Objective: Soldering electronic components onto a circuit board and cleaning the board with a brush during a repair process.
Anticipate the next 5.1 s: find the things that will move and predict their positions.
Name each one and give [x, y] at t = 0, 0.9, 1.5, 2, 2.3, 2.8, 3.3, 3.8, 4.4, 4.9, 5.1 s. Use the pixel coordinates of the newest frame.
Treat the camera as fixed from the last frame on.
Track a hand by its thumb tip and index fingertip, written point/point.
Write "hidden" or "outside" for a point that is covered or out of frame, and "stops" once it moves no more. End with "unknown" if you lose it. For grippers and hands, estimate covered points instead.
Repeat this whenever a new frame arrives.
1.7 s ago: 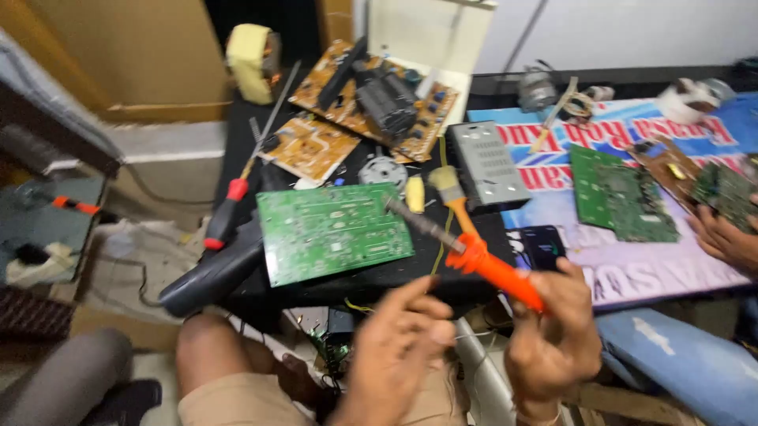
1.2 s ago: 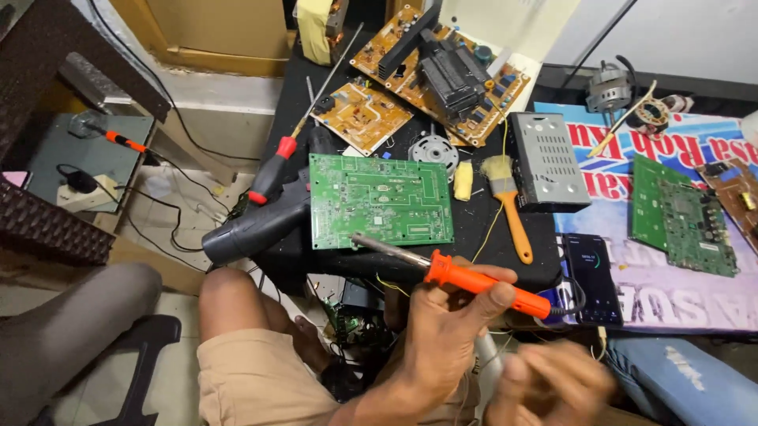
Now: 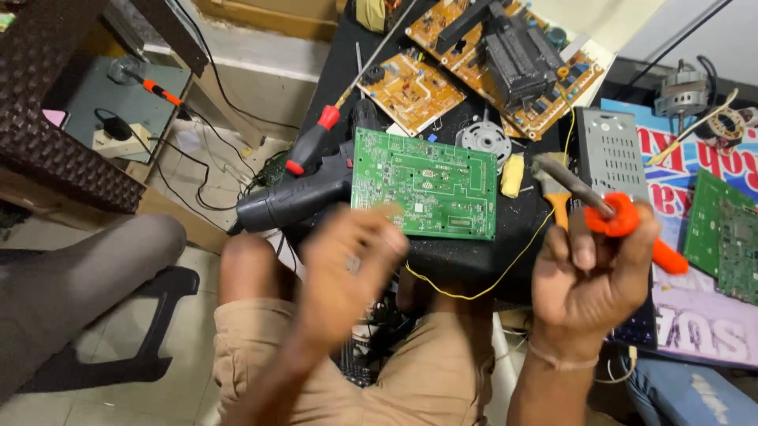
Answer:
orange soldering iron: [618, 218] [529, 171] [509, 184] [505, 183] [502, 184] [502, 184] [505, 183] [502, 184] [496, 184] stops
green circuit board: [424, 187] [432, 174] stops
left hand: [401, 236]/[400, 234] [390, 135]/[378, 148] [385, 135]/[371, 158] stops
right hand: [654, 230]/[633, 222] [551, 151]/[546, 167] [523, 167]/[531, 178] [521, 167]/[528, 178] [515, 169]/[522, 178] [514, 166]/[526, 176] [518, 168]/[529, 176] [514, 171]/[528, 178] [505, 173]/[520, 182] stops

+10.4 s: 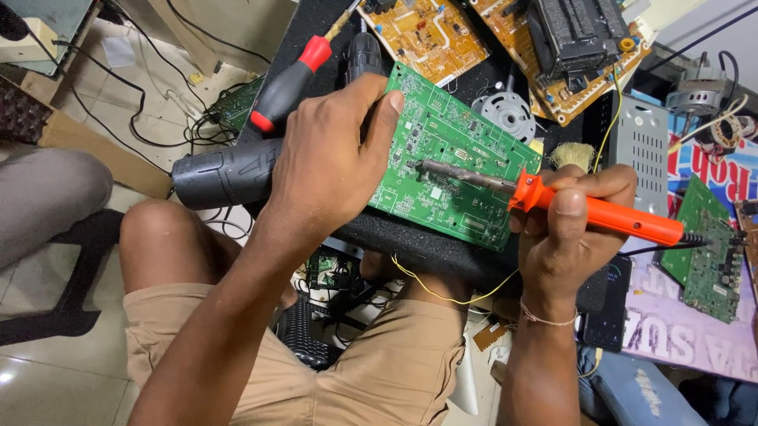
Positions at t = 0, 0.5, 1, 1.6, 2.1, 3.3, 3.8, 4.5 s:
orange soldering iron: [544, 196] [537, 198] [551, 193] [584, 186] [595, 186] [573, 179] stops
right hand: [573, 193]/[577, 195] [566, 192]/[566, 193] [583, 187]/[585, 193] [619, 181]/[614, 198] [630, 185]/[626, 198] [601, 178]/[605, 190] stops

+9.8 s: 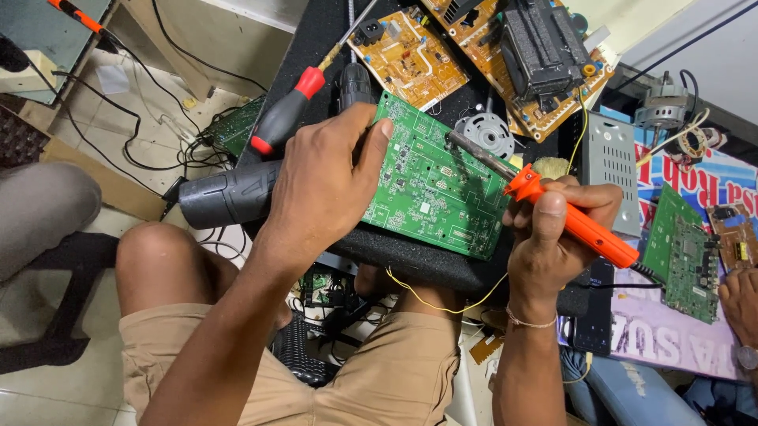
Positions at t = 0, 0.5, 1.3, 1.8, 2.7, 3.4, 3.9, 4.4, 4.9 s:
orange soldering iron: [534, 191] [538, 193] [551, 193] [542, 192] stops
right hand: [556, 193]/[565, 199] [558, 197]/[567, 202] [573, 198]/[581, 201] [566, 193]/[574, 204] stops

